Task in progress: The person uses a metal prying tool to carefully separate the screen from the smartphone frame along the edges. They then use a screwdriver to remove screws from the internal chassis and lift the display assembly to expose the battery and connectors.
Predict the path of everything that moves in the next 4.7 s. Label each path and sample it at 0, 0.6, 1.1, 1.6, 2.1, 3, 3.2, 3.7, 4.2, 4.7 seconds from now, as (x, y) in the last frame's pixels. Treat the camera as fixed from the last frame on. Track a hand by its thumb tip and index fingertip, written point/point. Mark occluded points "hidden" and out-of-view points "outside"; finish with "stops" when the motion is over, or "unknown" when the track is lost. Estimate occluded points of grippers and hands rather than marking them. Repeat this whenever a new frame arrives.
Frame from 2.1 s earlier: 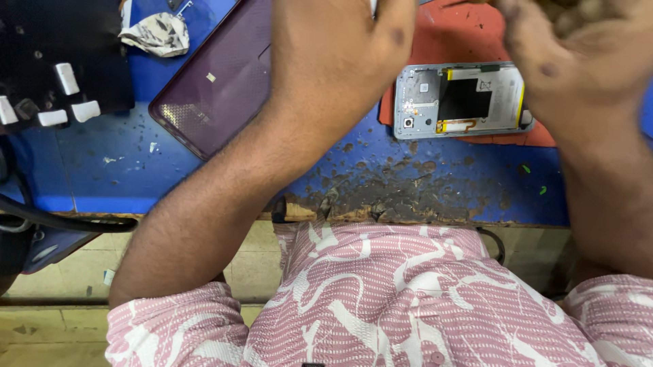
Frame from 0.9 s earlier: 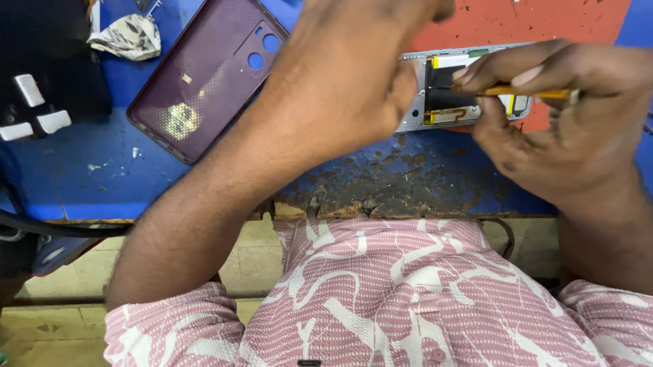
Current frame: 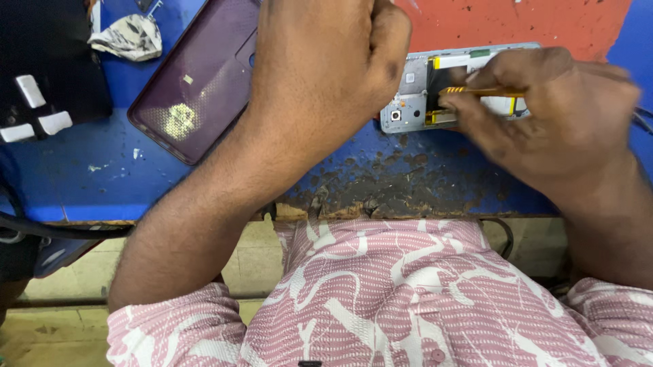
yellow precision screwdriver: (485, 93) (481, 90) (518, 42) outside (569, 17) (565, 32) (532, 49) (507, 53) (485, 53) (465, 52)
left hand: (383, 10)/(363, 34) (379, 7)/(366, 24) outside/(372, 14) (459, 34)/outside (458, 40)/(447, 23) (448, 57)/(446, 34) (405, 34)/(418, 6) (388, 5)/(378, 16) (386, 1)/(369, 24) outside/(368, 25)
right hand: (459, 110)/(479, 97) (456, 106)/(487, 78) outside/(536, 13) (552, 17)/(534, 27) (555, 41)/(536, 40) (518, 49)/(550, 24) (499, 56)/(546, 28) (480, 56)/(513, 29) (465, 69)/(482, 57) (466, 61)/(481, 40)

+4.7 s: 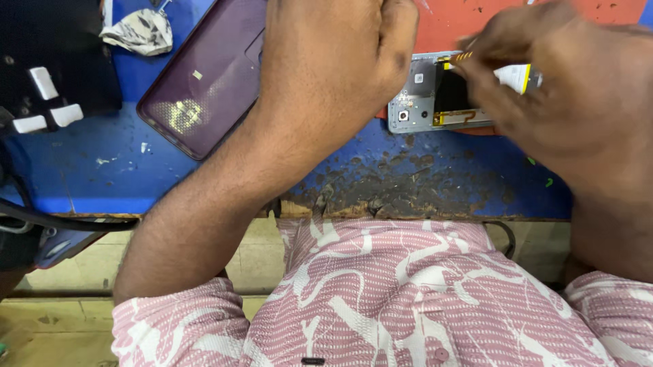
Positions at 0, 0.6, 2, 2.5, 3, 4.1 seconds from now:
yellow precision screwdriver: (467, 56) (483, 54) hidden hidden outside (575, 5)
left hand: (386, 3)/(372, 29) outside/(383, 28) outside/(368, 5) outside/(379, 2) (462, 27)/outside (456, 33)/(441, 20)
right hand: (468, 65)/(483, 45) (452, 59)/(489, 39) (501, 16)/(504, 3) unknown

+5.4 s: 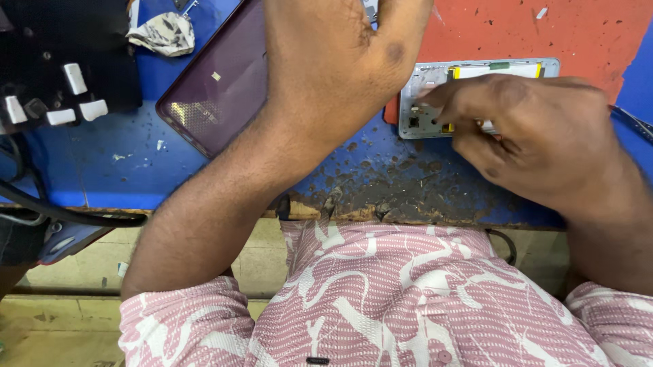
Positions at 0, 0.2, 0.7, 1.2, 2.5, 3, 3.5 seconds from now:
yellow precision screwdriver: (454, 89) (438, 98) hidden hidden (573, 23) (470, 140) (450, 139)
left hand: outside/(383, 22) outside/(382, 21) outside/(390, 14) outside/(393, 4) (469, 54)/(460, 29) (433, 14)/(436, 27) unknown

